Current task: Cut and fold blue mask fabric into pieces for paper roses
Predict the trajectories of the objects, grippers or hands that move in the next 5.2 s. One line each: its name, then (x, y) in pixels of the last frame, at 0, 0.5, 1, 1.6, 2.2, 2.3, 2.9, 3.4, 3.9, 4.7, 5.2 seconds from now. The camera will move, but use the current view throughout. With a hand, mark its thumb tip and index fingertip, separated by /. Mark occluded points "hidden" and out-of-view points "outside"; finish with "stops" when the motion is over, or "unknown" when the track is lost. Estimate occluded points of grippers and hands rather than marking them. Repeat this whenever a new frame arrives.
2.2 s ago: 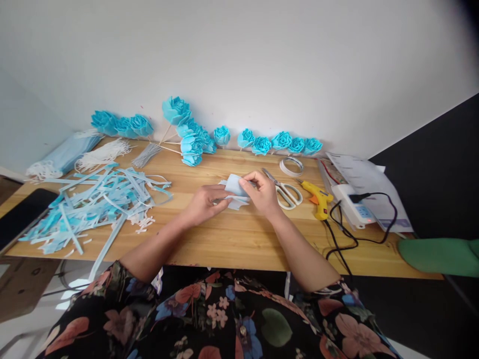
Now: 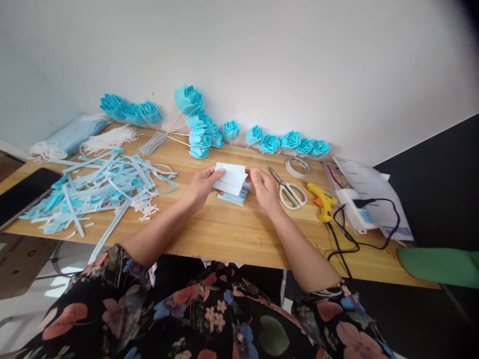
stack of blue mask fabric squares: (233, 196) (233, 196) (233, 196) (233, 196) (233, 196) (233, 196) (233, 196) (233, 196) (232, 189) (231, 187) (238, 181)
pale blue mask fabric square: (232, 181) (233, 179) (245, 172) (233, 178) (252, 167) (251, 167) (237, 182) (253, 165) (235, 184) hidden hidden
pale blue mask fabric square: (229, 177) (231, 177) (218, 163) (229, 173) (218, 163) (214, 159) (235, 180) (237, 187) hidden hidden hidden
left hand: (230, 170)/(231, 175) (231, 171)/(234, 175) (213, 156)/(217, 158) (228, 167)/(232, 170) (214, 157)/(218, 159) (208, 154)/(213, 157) (233, 172)/(234, 180) (242, 213)/(246, 205) (240, 220)/(243, 210) (236, 185)/(224, 154) (231, 172)/(223, 150)
right hand: (251, 170)/(241, 174) (243, 176)/(244, 182) (250, 169)/(249, 174) (244, 175)/(242, 180) (259, 164)/(256, 172) (260, 164)/(257, 173) (240, 181)/(238, 167) (259, 167)/(257, 155) (241, 182)/(238, 170) (236, 183)/(237, 179) (237, 179)/(237, 174)

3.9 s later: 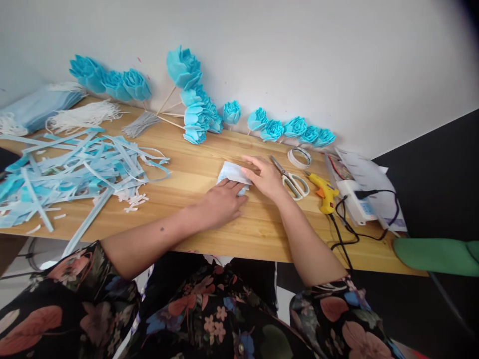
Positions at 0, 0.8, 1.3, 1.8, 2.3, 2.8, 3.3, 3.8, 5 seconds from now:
stack of blue mask fabric squares: (234, 177) (234, 177) (248, 170) (222, 190) (230, 161) (221, 182) (232, 160) (243, 159) (248, 172)
left hand: (240, 211)/(243, 201) (237, 173)/(224, 138) (234, 156)/(224, 131) (198, 133)/(200, 129) (192, 136)/(198, 131) (196, 138)/(202, 134) (211, 136)/(225, 139) (238, 165)/(231, 151) (233, 174)/(232, 148)
right hand: (242, 170)/(238, 157) (237, 171)/(237, 166) (240, 166)/(238, 161) (225, 183)/(222, 179) (232, 164)/(230, 156) (224, 177)/(227, 174) (233, 156)/(234, 148) (236, 158)/(235, 152) (252, 160)/(246, 161)

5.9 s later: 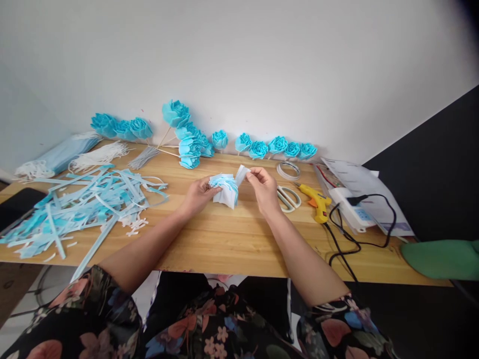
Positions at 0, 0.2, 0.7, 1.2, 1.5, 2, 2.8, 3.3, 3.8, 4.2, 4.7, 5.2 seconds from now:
stack of blue mask fabric squares: (225, 189) (226, 192) (230, 198) (225, 187) (226, 188) (226, 189) (223, 193) (223, 196) (225, 196) stops
left hand: (225, 188)/(225, 181) (226, 189)/(225, 186) (230, 195)/(232, 192) (223, 184)/(223, 185) (225, 187)/(223, 189) (224, 187)/(225, 188) (224, 189)/(226, 188) (226, 191)/(226, 189) (226, 193)/(226, 188) (227, 195)/(226, 189) (225, 195)/(225, 194) (229, 198)/(229, 190)
right hand: (247, 173)/(247, 173) (252, 171)/(253, 172) (237, 183)/(238, 184) (239, 179)/(241, 177) (246, 178)/(244, 173) (239, 182)/(236, 180) (233, 191)/(223, 186) (231, 192)/(219, 188) (233, 188)/(223, 188) (232, 189)/(220, 188) (228, 190)/(226, 182) (233, 185)/(235, 186)

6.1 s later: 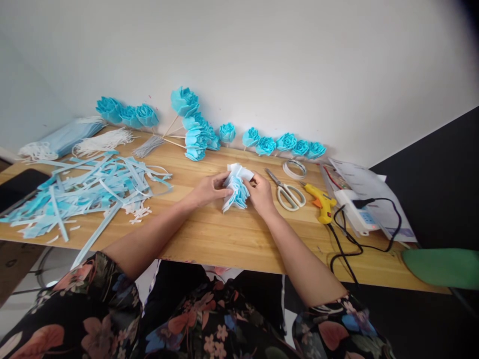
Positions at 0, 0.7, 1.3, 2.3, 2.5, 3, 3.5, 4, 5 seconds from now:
stack of blue mask fabric squares: (237, 189) (236, 190) (235, 193) (241, 195) (240, 195) (233, 189) (235, 187) (227, 186) (244, 174)
left hand: (235, 194)/(238, 172) (235, 190)/(233, 170) (234, 188)/(234, 176) (234, 197)/(253, 187) (235, 195)/(250, 185) (226, 184)/(231, 169) (231, 183)/(234, 166) (224, 180)/(226, 162) (214, 270)/(214, 246)
right hand: (240, 177)/(241, 181) (238, 178)/(238, 181) (235, 180)/(242, 162) (240, 182)/(240, 166) (238, 181)/(240, 166) (244, 178)/(248, 165) (240, 180)/(243, 165) (234, 181)/(233, 164) (244, 173)/(245, 169)

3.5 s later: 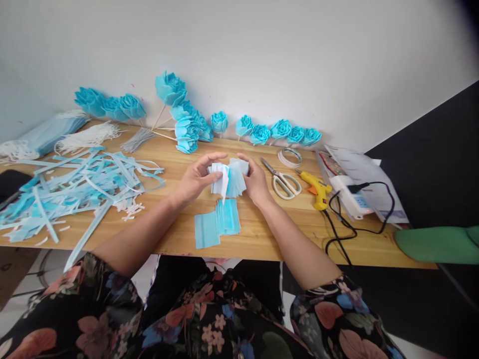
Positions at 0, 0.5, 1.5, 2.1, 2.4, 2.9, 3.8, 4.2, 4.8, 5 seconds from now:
stack of blue mask fabric squares: (229, 178) (221, 178) (238, 165) (234, 169) (233, 173) (237, 166) (234, 172) (233, 170) (228, 172) (227, 172)
left hand: (224, 174)/(226, 157) (217, 172)/(219, 153) (212, 261)/(211, 238) (221, 187)/(223, 186) (227, 169)/(229, 167) (225, 192)/(228, 188) (234, 174)/(225, 174) (232, 170)/(225, 172) (233, 180)/(213, 138) (229, 178)/(215, 143)
right hand: (234, 171)/(237, 155) (227, 172)/(226, 154) (238, 164)/(239, 160) (234, 167)/(234, 166) (246, 158)/(230, 162) (235, 167)/(235, 160) (233, 167)/(228, 167) (237, 164)/(227, 160) (228, 177)/(226, 161) (230, 177)/(231, 152)

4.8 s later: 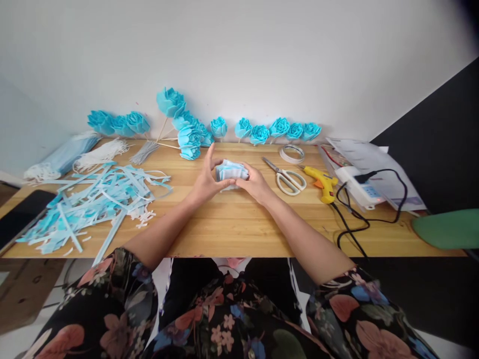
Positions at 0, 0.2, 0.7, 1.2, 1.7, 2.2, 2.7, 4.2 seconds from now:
left hand: (236, 181)/(213, 143) (232, 179)/(216, 148) (240, 194)/(233, 161) (238, 191)/(230, 157) (235, 188)/(225, 154) (231, 182)/(223, 154) (233, 182)/(219, 152) (228, 176)/(223, 157)
right hand: (232, 179)/(228, 164) (233, 179)/(232, 155) (248, 159)/(236, 148) (255, 156)/(240, 146) (252, 156)/(243, 145) (232, 173)/(232, 165) (232, 178)/(231, 175) (233, 174)/(235, 161)

